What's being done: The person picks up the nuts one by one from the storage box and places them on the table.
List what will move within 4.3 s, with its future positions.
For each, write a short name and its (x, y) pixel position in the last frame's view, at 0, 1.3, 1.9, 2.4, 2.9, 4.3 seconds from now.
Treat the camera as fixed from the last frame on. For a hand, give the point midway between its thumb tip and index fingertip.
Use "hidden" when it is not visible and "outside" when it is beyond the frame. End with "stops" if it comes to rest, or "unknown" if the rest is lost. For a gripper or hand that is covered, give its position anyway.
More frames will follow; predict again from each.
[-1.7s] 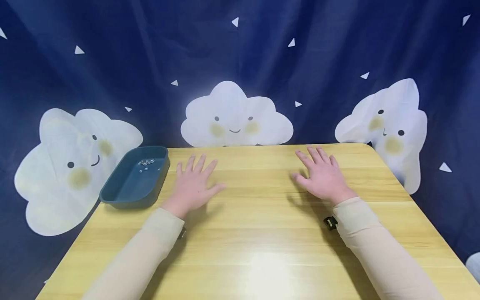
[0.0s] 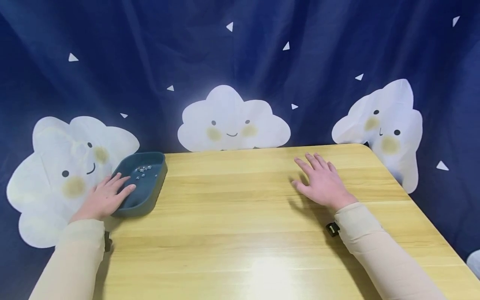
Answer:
dark teal storage box: (138, 183) (163, 174) (178, 177) (196, 182) (211, 186) (257, 198)
small silver nut: (138, 178) (156, 173) (171, 175) (192, 177) (204, 180) (245, 189)
small silver nut: (155, 176) (174, 166) (190, 170) (211, 175) (223, 178) (265, 188)
small silver nut: (143, 175) (160, 170) (175, 172) (197, 175) (209, 177) (249, 186)
left hand: (128, 182) (150, 193) (160, 206) (179, 217) (194, 222) (243, 238)

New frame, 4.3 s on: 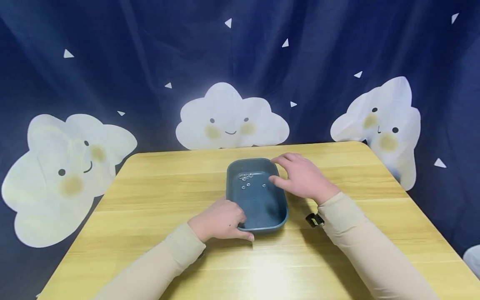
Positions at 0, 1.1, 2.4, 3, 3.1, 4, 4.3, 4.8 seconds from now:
small silver nut: (244, 187) hidden hidden hidden hidden (280, 171) (290, 181) (291, 185)
right hand: (270, 170) (237, 178) (248, 191) (249, 195) (249, 194) (281, 173) (293, 182) (294, 185)

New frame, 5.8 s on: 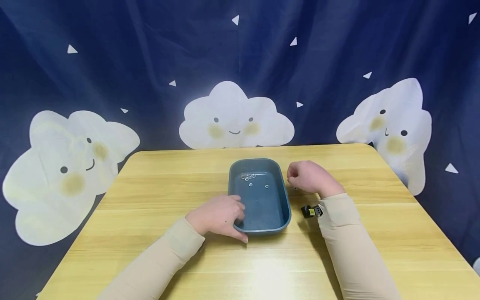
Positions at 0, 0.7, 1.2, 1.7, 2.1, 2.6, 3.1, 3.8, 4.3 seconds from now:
small silver nut: (267, 186) hidden hidden hidden hidden hidden (257, 188) (267, 176) (284, 175)
right hand: (290, 180) (259, 180) (259, 189) (260, 189) (260, 192) (261, 194) (260, 190) (268, 175) (286, 174)

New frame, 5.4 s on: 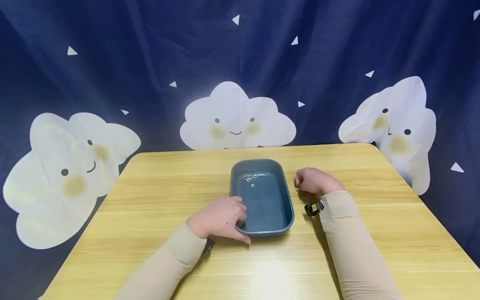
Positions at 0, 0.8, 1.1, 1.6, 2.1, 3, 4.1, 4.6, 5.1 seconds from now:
right hand: (302, 186) (299, 186) (297, 182) (290, 176) (275, 177) (256, 179) (258, 184) (261, 188) (260, 191)

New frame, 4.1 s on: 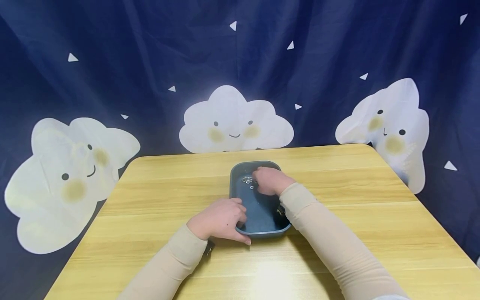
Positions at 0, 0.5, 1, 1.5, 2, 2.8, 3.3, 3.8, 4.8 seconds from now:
small silver nut: hidden hidden hidden (255, 185) (264, 178) (290, 179) (298, 182) (301, 187) (302, 188)
right hand: (257, 185) (260, 189) (259, 192) (257, 187) (265, 179) (292, 180) (301, 184) (305, 188) (303, 189)

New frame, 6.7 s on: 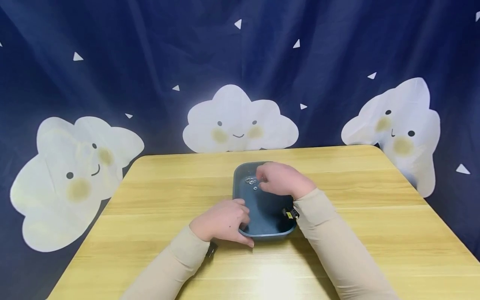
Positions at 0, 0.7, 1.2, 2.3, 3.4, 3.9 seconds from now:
small silver nut: (255, 188) (255, 188) hidden hidden (264, 184) (286, 178)
right hand: (259, 184) (255, 189) (256, 193) (263, 199) (266, 185) (288, 178)

